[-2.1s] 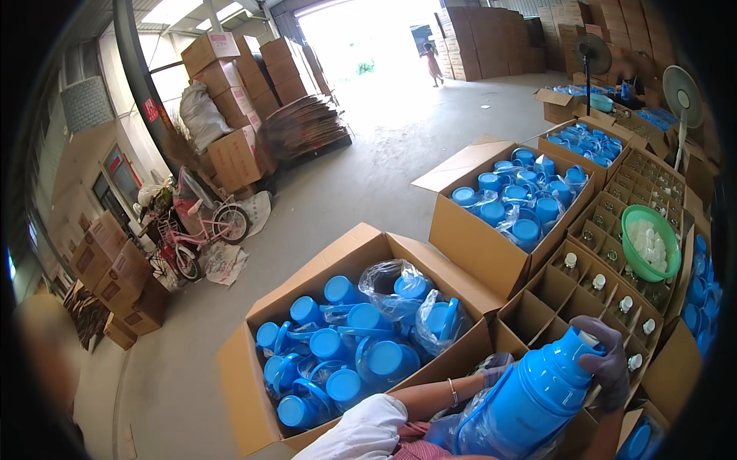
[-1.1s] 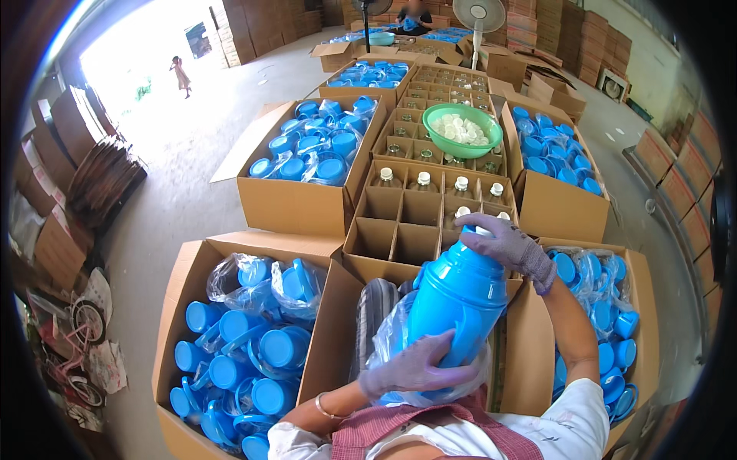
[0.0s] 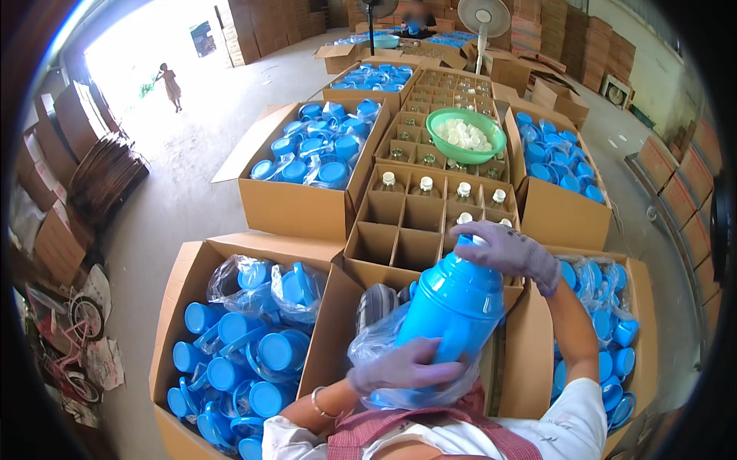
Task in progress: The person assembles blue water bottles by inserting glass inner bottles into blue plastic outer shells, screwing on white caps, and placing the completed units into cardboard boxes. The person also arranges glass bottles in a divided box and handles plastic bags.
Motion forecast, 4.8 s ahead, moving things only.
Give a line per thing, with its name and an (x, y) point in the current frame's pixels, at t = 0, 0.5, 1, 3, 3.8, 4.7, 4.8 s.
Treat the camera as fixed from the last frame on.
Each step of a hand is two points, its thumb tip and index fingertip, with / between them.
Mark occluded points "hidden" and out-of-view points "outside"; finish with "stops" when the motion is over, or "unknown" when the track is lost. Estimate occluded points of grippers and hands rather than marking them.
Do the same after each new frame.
blue thermos with white stopper: (449, 316) (444, 317) (439, 319) (437, 314) (410, 317) (217, 280) (222, 291)
clear plastic bag: (397, 362) (395, 369) (414, 374) (458, 313) (439, 300) hidden hidden
left hand: (449, 366)/(451, 364) (437, 375)/(447, 358) (381, 366)/(406, 350) (371, 316)/(372, 314) (359, 308)/(357, 300) (199, 309)/(207, 293) (197, 308)/(209, 295)
right hand: (463, 262)/(457, 236) (457, 265)/(441, 236) (444, 263)/(424, 233) (502, 307)/(494, 294) (494, 257)/(486, 235) (401, 312)/(394, 287) (401, 312)/(394, 288)

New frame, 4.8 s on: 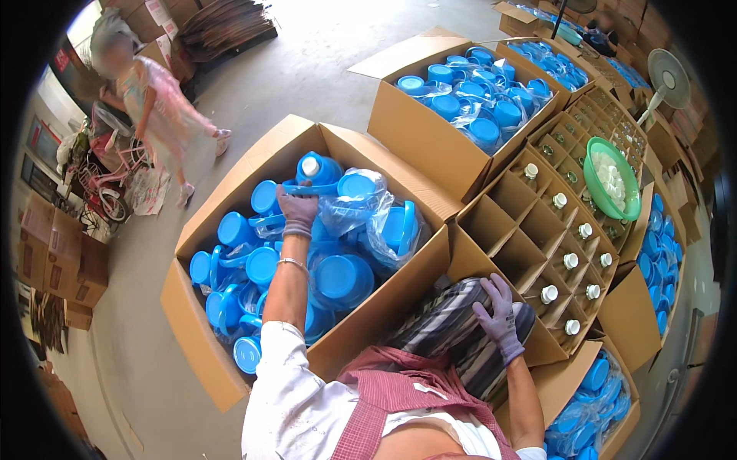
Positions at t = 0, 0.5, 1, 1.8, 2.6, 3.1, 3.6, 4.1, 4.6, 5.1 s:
blue thermos shell body with handle: (351, 207) (353, 208) (443, 200) (493, 336) (495, 342) (482, 338) (504, 347) (545, 276) stops
blue cup lid: (357, 186) (356, 185) (493, 58) (531, 248) (517, 185) (306, 154) (318, 158) stops
blue thermos shoulder with spout: hidden hidden hidden hidden (538, 275) (538, 275) (531, 280) (529, 282) (529, 282) (540, 259)
clear plastic bag: (349, 207) (358, 201) (480, 163) (519, 316) (500, 334) (474, 351) (465, 365) stops
left hand: (277, 184)/(297, 176) (341, 224)/(346, 210) (434, 2)/outside (520, 185)/(545, 201) (499, 186)/(493, 145) (312, 169)/(304, 153) (534, 249)/(537, 251) (526, 238)/(528, 237) (524, 225)/(526, 236) (559, 257)/(551, 206)
right hand: (475, 309)/(484, 282) (473, 304)/(484, 279) (521, 271)/(529, 244) (454, 407)/(480, 373) (593, 211)/(577, 185) (500, 371)/(513, 345) (530, 264)/(558, 239) (566, 275)/(575, 260) (564, 273)/(577, 265) (573, 253)/(568, 230)

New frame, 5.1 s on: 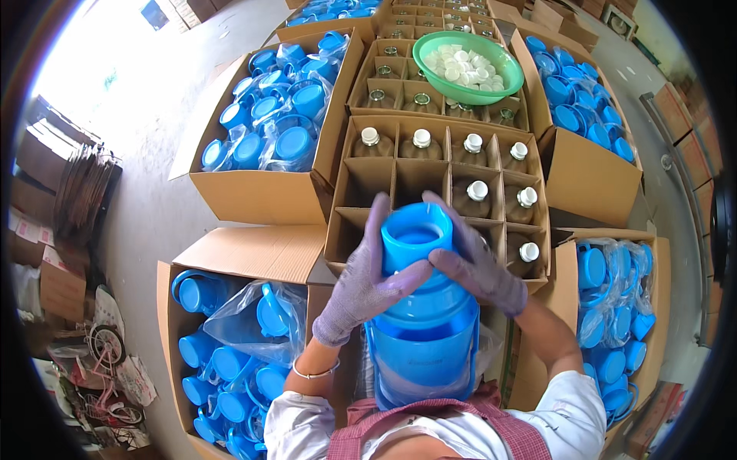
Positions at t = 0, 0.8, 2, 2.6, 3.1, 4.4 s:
blue thermos shell body with handle: (424, 356) (424, 356) (424, 356) (424, 356) (424, 356) (417, 339)
blue thermos shoulder with spout: (419, 259) (386, 216) (396, 147) (383, 161) (392, 165) (413, 245)
glass inner bottle with white stopper: (421, 145) (420, 149) (393, 151) (372, 160) (386, 159) (408, 214)
left hand: (424, 267)/(382, 198) (394, 222)/(380, 217) (406, 157)/(326, 74) (390, 180)/(327, 86) (393, 193)/(347, 93) (370, 246)/(400, 246)
right hand: (435, 259)/(428, 200) (416, 135)/(421, 111) (482, 104)/(441, 90) (440, 146)/(413, 133) (458, 145)/(427, 125) (458, 276)/(448, 242)

